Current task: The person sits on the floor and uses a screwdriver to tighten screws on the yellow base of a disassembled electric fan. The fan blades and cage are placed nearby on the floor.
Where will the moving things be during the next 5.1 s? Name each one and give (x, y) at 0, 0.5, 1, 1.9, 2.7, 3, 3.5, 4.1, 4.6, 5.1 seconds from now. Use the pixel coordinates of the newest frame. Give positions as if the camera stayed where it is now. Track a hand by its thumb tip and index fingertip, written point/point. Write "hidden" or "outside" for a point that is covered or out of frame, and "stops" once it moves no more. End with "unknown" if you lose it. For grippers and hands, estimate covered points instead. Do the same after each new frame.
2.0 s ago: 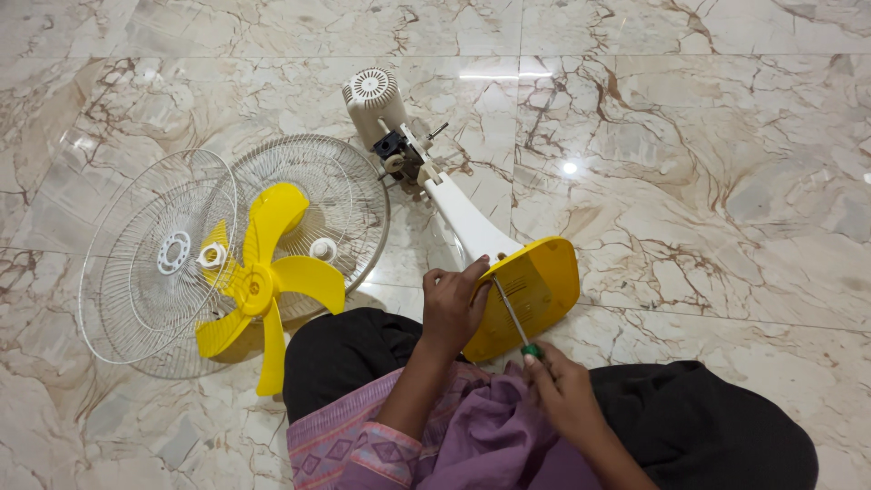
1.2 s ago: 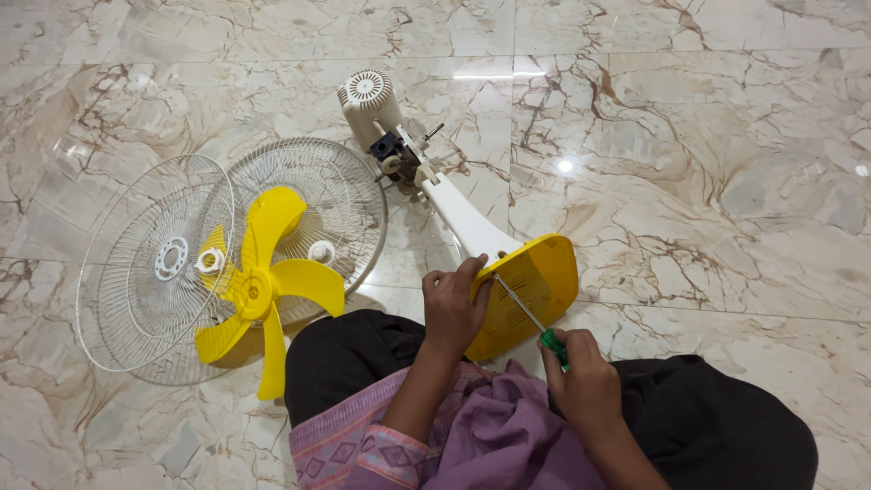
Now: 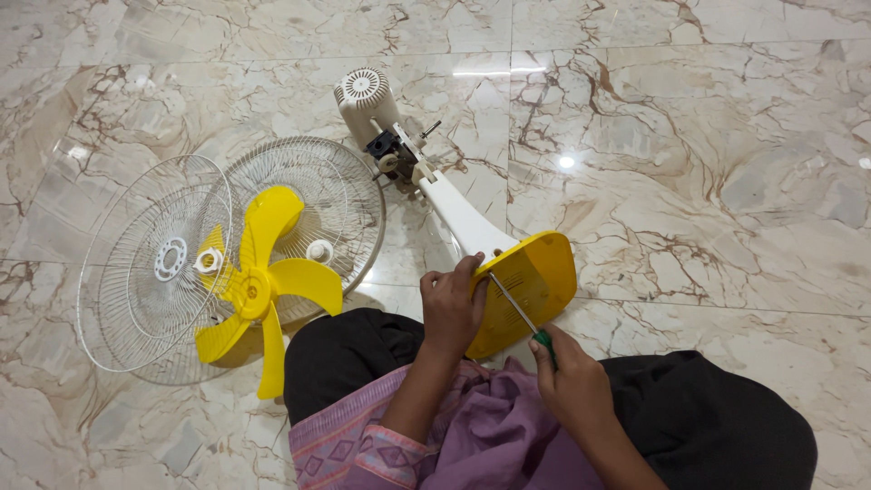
right hand: (535, 341)/(545, 324) (539, 344)/(550, 328) (538, 344)/(550, 326) (535, 343)/(536, 337) (521, 352)/(540, 334) (528, 345)/(526, 340) (543, 334)/(515, 337) (533, 344)/(538, 326) stops

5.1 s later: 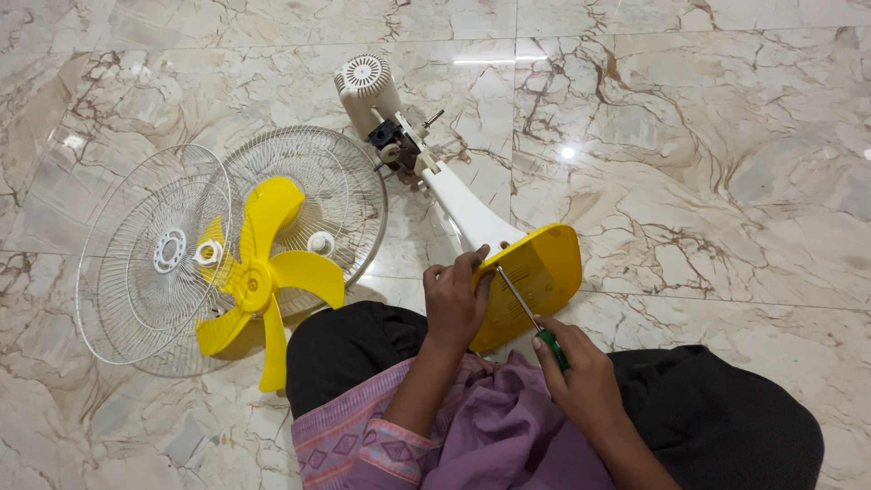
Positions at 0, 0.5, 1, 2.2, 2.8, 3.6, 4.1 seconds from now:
left hand: (491, 273)/(478, 257) (491, 274)/(478, 260) (491, 273)/(478, 259) (503, 295)/(503, 277) (510, 307)/(519, 293) stops
right hand: (537, 343)/(539, 317) (538, 344)/(540, 318) (537, 342)/(540, 316) (542, 324)/(532, 330) (535, 358)/(551, 345) (540, 348)/(536, 354) (551, 338)/(540, 359)

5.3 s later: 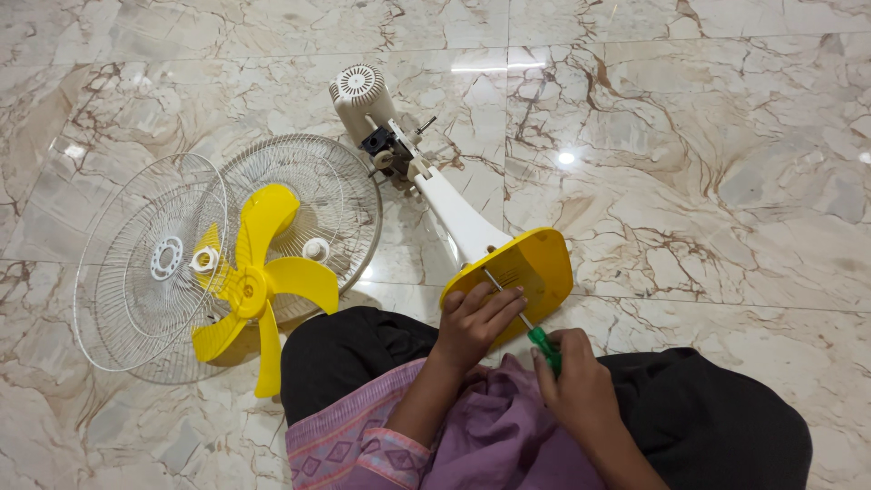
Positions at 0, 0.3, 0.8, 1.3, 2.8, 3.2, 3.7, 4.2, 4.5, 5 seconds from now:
left hand: (507, 311)/(520, 298) (494, 299)/(508, 280) (481, 289)/(470, 257) (483, 289)/(472, 259) stops
right hand: (536, 356)/(554, 337) (543, 342)/(559, 334) (543, 336)/(529, 350) (537, 347)/(552, 341) (545, 336)/(560, 323) (546, 336)/(560, 325) (549, 334)/(542, 343) (535, 340)/(546, 330) (535, 341)/(550, 336) (543, 332)/(531, 358)

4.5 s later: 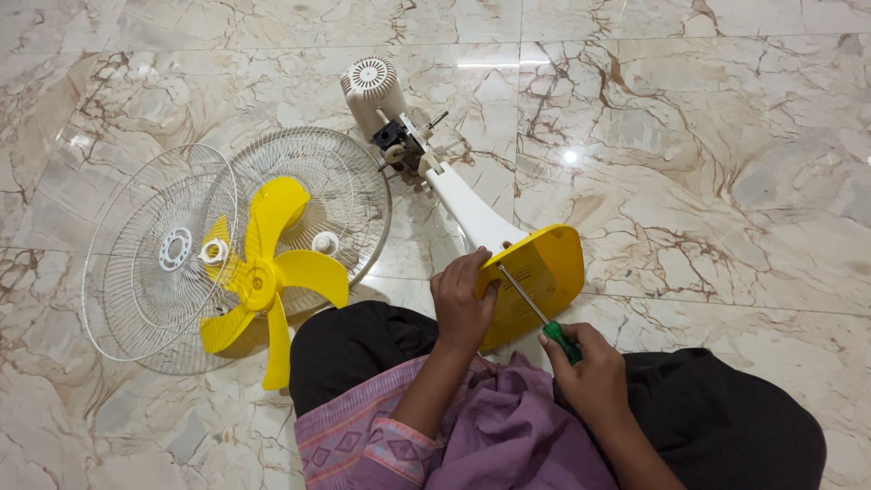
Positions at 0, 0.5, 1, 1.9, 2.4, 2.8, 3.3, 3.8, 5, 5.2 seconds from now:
right hand: (546, 339)/(561, 334) (552, 330)/(541, 356) (525, 354)/(544, 329) (554, 327)/(530, 334) (538, 350)/(537, 333) (545, 338)/(551, 323) (551, 328)/(537, 328) (534, 348)/(541, 332) (531, 345)/(539, 332) (535, 339)/(532, 334)

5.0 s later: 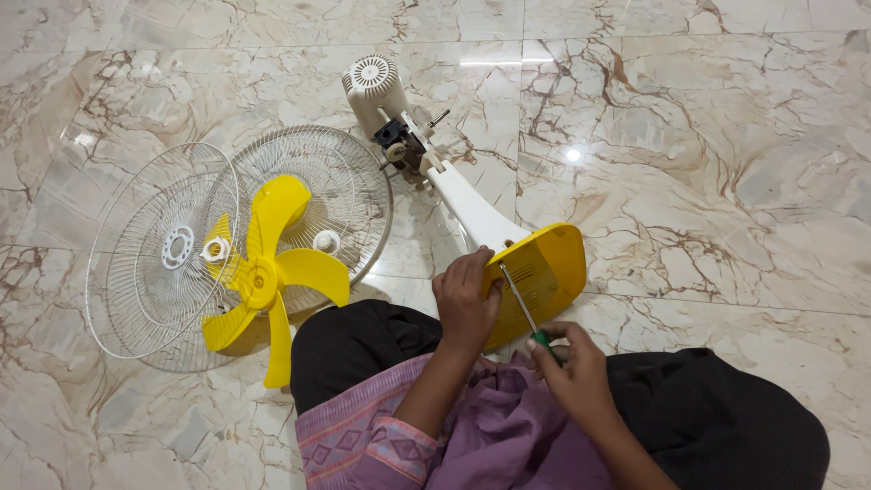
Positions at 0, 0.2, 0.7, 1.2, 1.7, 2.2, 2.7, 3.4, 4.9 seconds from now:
green-handled screwdriver: (536, 332) (534, 331) (532, 335) (530, 337) (543, 328) (547, 327) (549, 325) (551, 323) (543, 330)
left hand: (499, 283)/(490, 252) (496, 283)/(490, 251) (508, 284)/(492, 254) (499, 273)/(490, 253) (500, 272)/(490, 254) (500, 274)/(490, 254) (501, 274)/(490, 254) (499, 277)/(490, 256) (501, 308)/(500, 275)
right hand: (533, 344)/(541, 332) (536, 338)/(533, 334) (547, 335)/(523, 341) (539, 346)/(537, 342) (543, 347)/(556, 327) (546, 346)/(560, 327) (549, 345)/(560, 329) (552, 339)/(562, 321) (559, 335)/(553, 345)

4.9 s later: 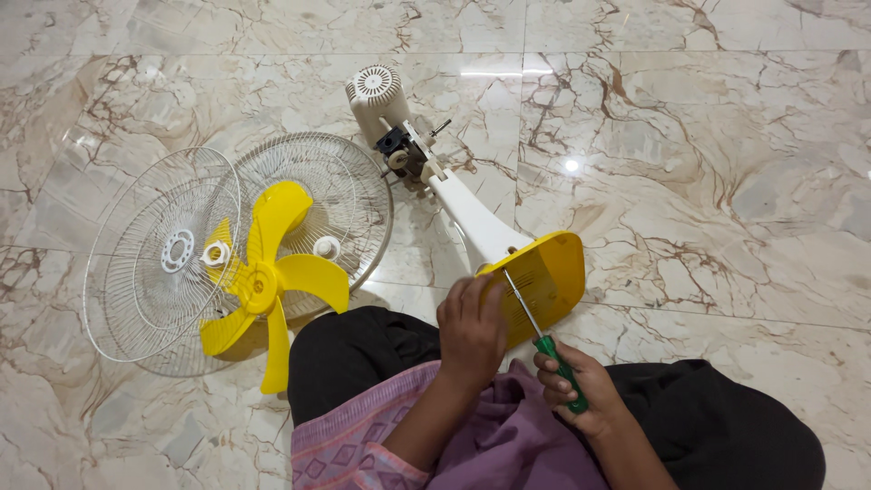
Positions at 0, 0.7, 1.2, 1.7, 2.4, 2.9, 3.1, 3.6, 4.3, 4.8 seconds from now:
left hand: (499, 313)/(498, 280) (519, 306)/(528, 308) (519, 308)/(523, 309) (521, 309)/(530, 301) (530, 314)/(529, 308) (480, 290)/(486, 261) (476, 290)/(484, 262) (477, 292)/(485, 263) (499, 291)/(486, 250) (499, 279)/(495, 248)
right hand: (556, 340)/(550, 350) (553, 342)/(538, 350) (537, 357)/(549, 343) (551, 347)/(533, 357) (541, 349)/(554, 333) (549, 342)/(557, 323) (552, 338)/(543, 334) (533, 347)/(537, 334) (549, 330)/(529, 331) (546, 336)/(536, 339)

